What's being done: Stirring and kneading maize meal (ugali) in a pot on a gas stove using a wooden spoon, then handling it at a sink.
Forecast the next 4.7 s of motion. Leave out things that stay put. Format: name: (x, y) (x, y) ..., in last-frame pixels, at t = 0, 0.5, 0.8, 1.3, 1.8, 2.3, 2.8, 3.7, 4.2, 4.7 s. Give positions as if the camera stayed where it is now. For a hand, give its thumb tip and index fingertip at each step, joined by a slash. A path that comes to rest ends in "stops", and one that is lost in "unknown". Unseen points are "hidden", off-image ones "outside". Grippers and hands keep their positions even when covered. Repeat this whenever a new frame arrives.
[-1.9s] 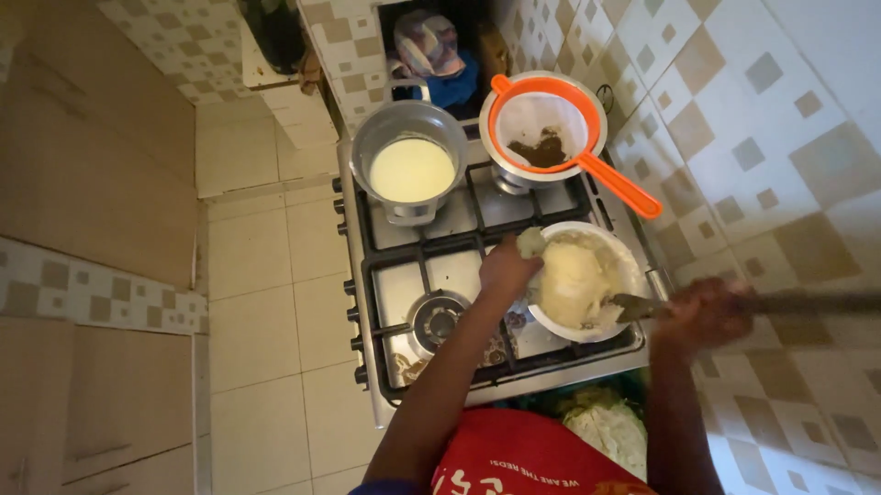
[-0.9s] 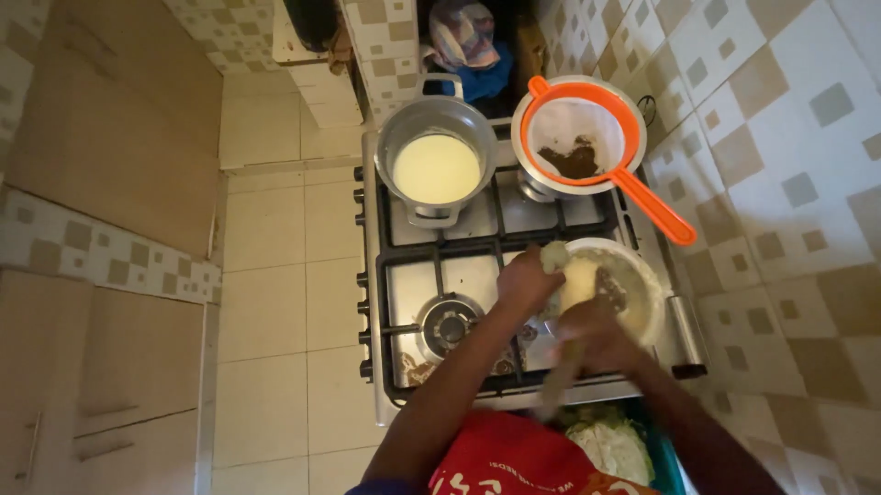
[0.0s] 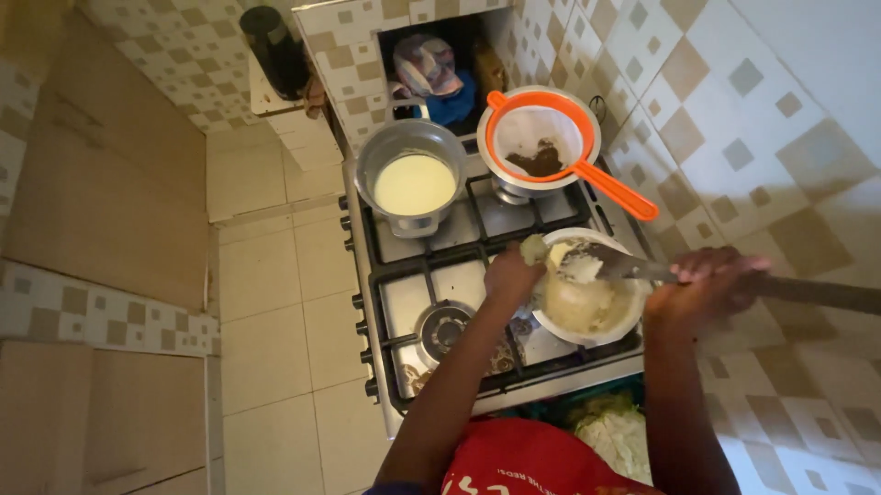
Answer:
long wooden spoon: (723, 282) (685, 334) (688, 332) (758, 245) (679, 238) (666, 224) (704, 268) (696, 232) (617, 280) (679, 260)
lump of fresh ugali: (581, 300) (574, 303) (575, 300) (585, 305) (578, 269) (573, 266) (579, 290) (579, 292) (572, 295) (578, 289)
right hand: (766, 275)/(723, 268) (668, 280)/(652, 301) (661, 285)/(668, 304) (811, 234)/(744, 227) (654, 223)/(645, 242) (655, 217)/(627, 245) (665, 245)/(649, 274) (642, 232)/(632, 247) (607, 286)/(600, 269) (642, 275)/(633, 262)

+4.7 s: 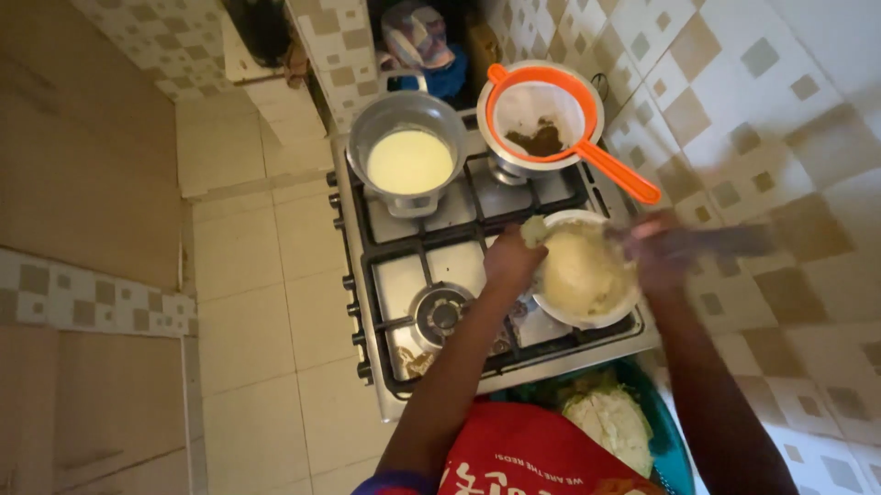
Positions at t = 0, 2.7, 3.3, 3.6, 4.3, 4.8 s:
long wooden spoon: (681, 242) (720, 303) (686, 320) (686, 255) (701, 206) (589, 195)
lump of fresh ugali: (578, 271) (575, 286) (574, 294) (578, 288) (580, 264) (559, 276)
right hand: (644, 257)/(634, 244) (682, 254)/(656, 284) (616, 282)/(611, 308) (605, 227)/(605, 264) (643, 218)/(639, 240) (585, 205)/(566, 224)

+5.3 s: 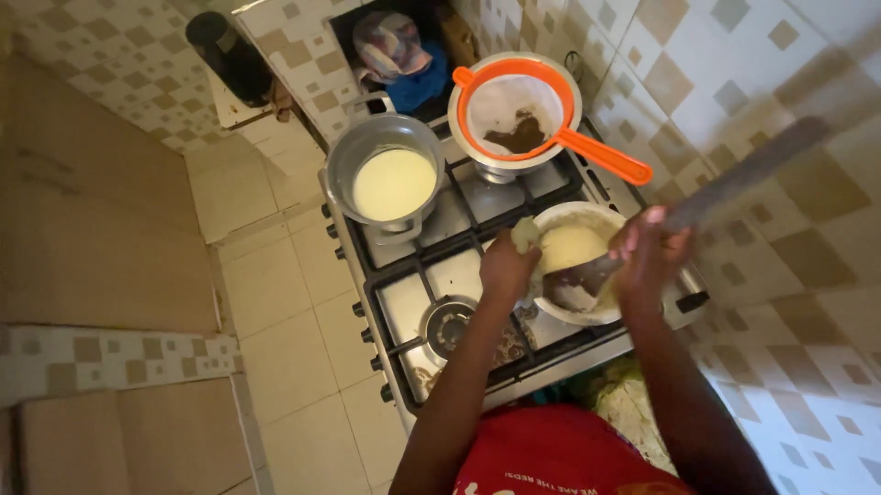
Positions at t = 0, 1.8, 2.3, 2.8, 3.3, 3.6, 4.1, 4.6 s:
long wooden spoon: (677, 217) (628, 277) (694, 286) (694, 286) (694, 286) (694, 286) (728, 297) (769, 249)
small grey-green cloth: (524, 235) (415, 245) (364, 423) (388, 422) hidden hidden hidden hidden
lump of fresh ugali: (571, 252) (586, 278) stops
left hand: (536, 248)/(516, 245) (421, 265)/(409, 245) (373, 384)/(373, 399) (377, 393)/(386, 395) (435, 453)/(428, 461) (450, 460)/(447, 457) stops
right hand: (659, 211)/(657, 213) (652, 280)/(669, 262) unknown

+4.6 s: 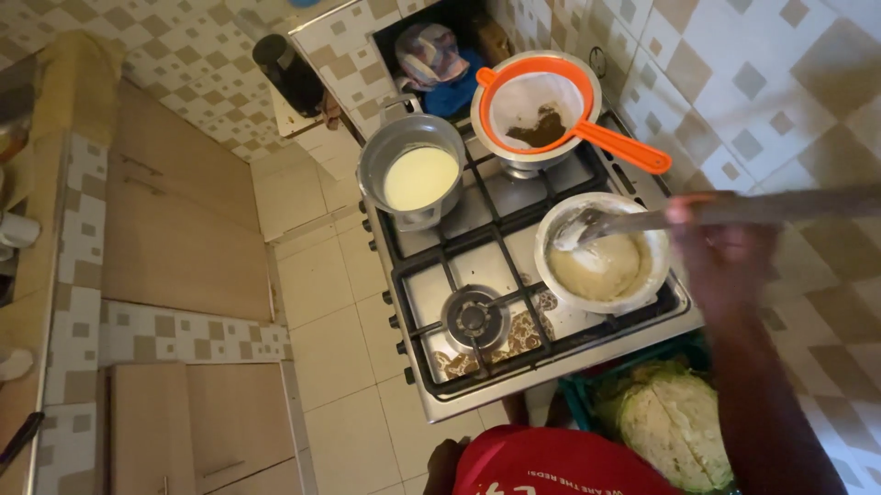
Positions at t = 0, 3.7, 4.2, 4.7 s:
right hand: (677, 206)/(674, 207) outside outside outside

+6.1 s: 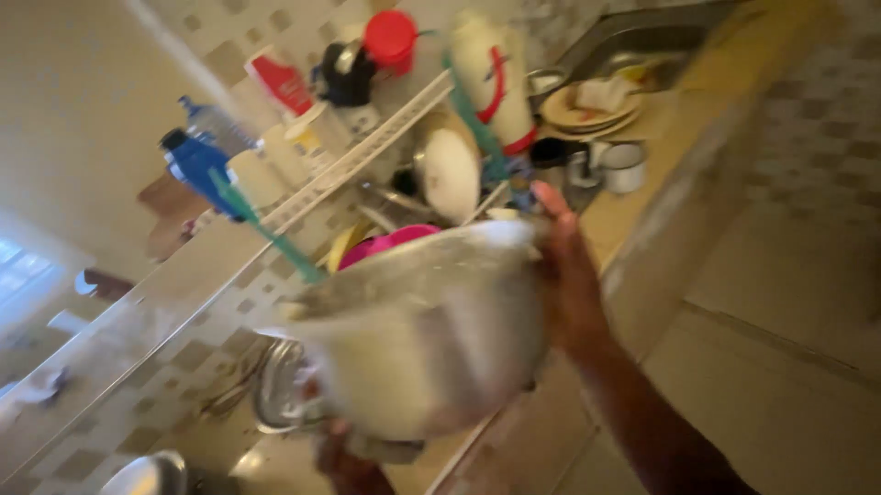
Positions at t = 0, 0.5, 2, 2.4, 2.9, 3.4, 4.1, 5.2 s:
small grey-green cloth: (383, 448) (671, 340) (780, 22) (756, 13) (734, 8) (724, 16) (734, 21) (755, 9)
aluminium pot with ugali residue: (420, 330) (863, 352) outside outside outside outside outside outside
strip of ugali crust: hidden hidden hidden (732, 50) (749, 7) (725, 45) (735, 31) (752, 48)
left hand: (355, 430)/(343, 407) (700, 343)/(688, 326) (783, 15)/(786, 15) (762, 8)/(763, 6) (740, 2)/(742, 3) (727, 12)/(731, 12) (741, 16)/(741, 17) (758, 6)/(757, 5)
right hand: (570, 230)/(540, 194) outside (767, 60)/(758, 64) (764, 23)/(773, 17) outside (756, 21)/(730, 15) outside/(691, 5) (730, 19)/(705, 22)

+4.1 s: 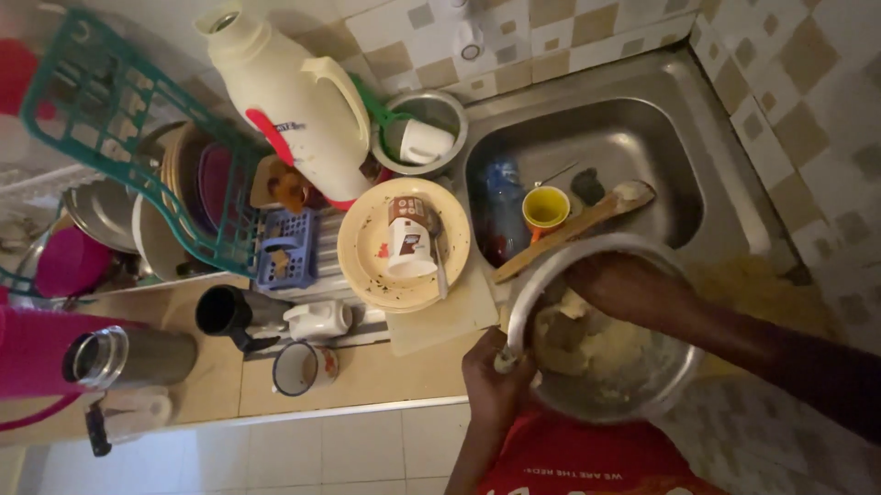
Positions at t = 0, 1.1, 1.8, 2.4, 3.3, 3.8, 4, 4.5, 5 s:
small grey-green cloth: (505, 360) (533, 378) (522, 386) (521, 384) (505, 379) (498, 367) (503, 361) (507, 361) (500, 351)
aluminium pot with ugali residue: (606, 327) (615, 327) (609, 334) (604, 332) (599, 339) (584, 337) (596, 331) (596, 332) (592, 323)
strip of ugali crust: (564, 337) (594, 354) (588, 378) (589, 375) (616, 336) (598, 286) (464, 240) (361, 260) (361, 260)
left hand: (529, 359)/(510, 368) (552, 374)/(539, 378) (542, 378)/(523, 390) (542, 381)/(523, 386) (527, 372)/(504, 386) (519, 372)/(501, 377) (528, 364)/(507, 355) (529, 365)/(510, 351) (523, 351)/(507, 352)
right hand: (568, 280)/(546, 262) (606, 306)/(585, 277) (586, 344)/(578, 352) (590, 389)/(553, 367) (653, 379)/(639, 347) (616, 332)/(608, 291) (455, 257)/(460, 225) (412, 235)/(412, 192) (609, 358)/(584, 349)

